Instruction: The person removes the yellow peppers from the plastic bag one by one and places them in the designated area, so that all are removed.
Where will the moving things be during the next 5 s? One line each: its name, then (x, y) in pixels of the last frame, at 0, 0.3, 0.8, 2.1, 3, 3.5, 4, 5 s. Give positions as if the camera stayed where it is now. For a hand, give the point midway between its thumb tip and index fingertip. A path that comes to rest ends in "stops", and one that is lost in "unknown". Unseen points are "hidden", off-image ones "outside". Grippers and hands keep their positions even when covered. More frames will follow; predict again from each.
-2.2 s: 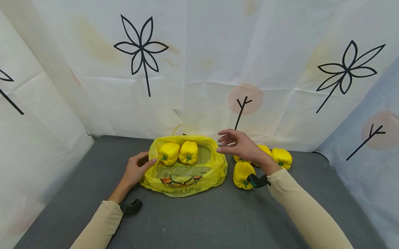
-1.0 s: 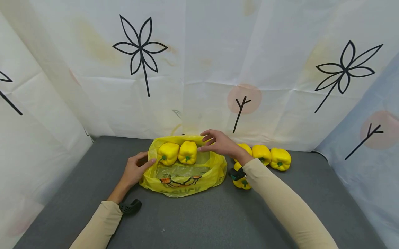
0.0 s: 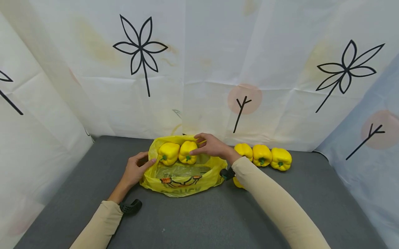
yellow bell pepper: (188, 152) (188, 152) (188, 152) (189, 153) (194, 145) (202, 140) (211, 138) (238, 144)
right hand: (190, 145) (190, 145) (188, 146) (187, 148) (194, 140) (202, 135) (211, 134) (239, 139)

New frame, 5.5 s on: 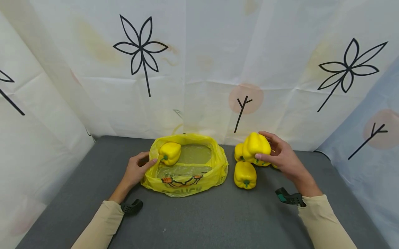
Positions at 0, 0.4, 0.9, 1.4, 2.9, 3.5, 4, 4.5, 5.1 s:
yellow bell pepper: (256, 148) (267, 152) (273, 157) (272, 165) (268, 178) stops
right hand: (257, 143) (268, 147) (274, 152) (273, 161) (268, 174) (268, 174) (268, 173) (272, 169) (273, 159)

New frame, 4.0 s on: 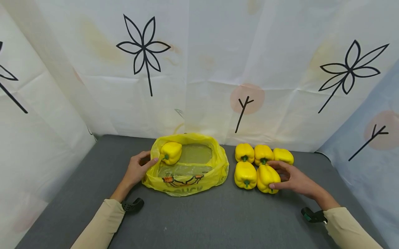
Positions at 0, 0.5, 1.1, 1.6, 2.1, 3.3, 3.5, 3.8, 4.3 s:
right hand: (269, 174) (273, 169) (274, 159) (269, 152) (262, 147) (240, 146) (235, 144) (231, 143) (223, 138)

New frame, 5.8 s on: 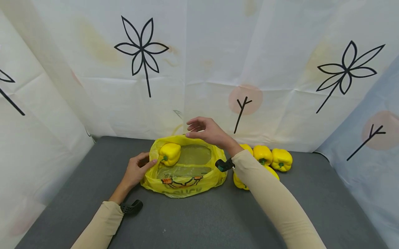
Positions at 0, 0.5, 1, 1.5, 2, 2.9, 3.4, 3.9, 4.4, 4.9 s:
yellow bell pepper: (170, 154) (170, 154) (170, 154) (170, 154) (170, 154) (170, 154) (171, 153) (171, 149) (173, 146) (178, 146)
right hand: (186, 130) (176, 135) (173, 142) (171, 146) (170, 148) (169, 150) (170, 149) (170, 146) (173, 144) (177, 145)

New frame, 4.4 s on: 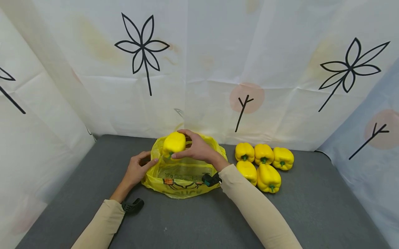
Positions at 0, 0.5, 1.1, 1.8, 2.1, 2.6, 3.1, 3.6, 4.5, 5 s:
yellow bell pepper: (174, 145) (179, 145) (185, 149) (194, 150) (200, 150) (209, 152) (221, 154) (234, 157) (252, 161) (264, 162)
right hand: (174, 143) (178, 143) (184, 148) (194, 148) (200, 149) (209, 151) (221, 152) (233, 157) (253, 159) (265, 160)

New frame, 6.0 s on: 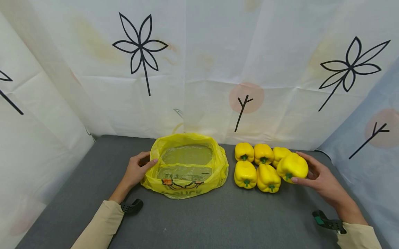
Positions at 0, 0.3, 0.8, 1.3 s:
yellow bell pepper: (292, 168) (297, 173) (295, 181) (292, 182)
right hand: (294, 164) (298, 169) (296, 177) (294, 178)

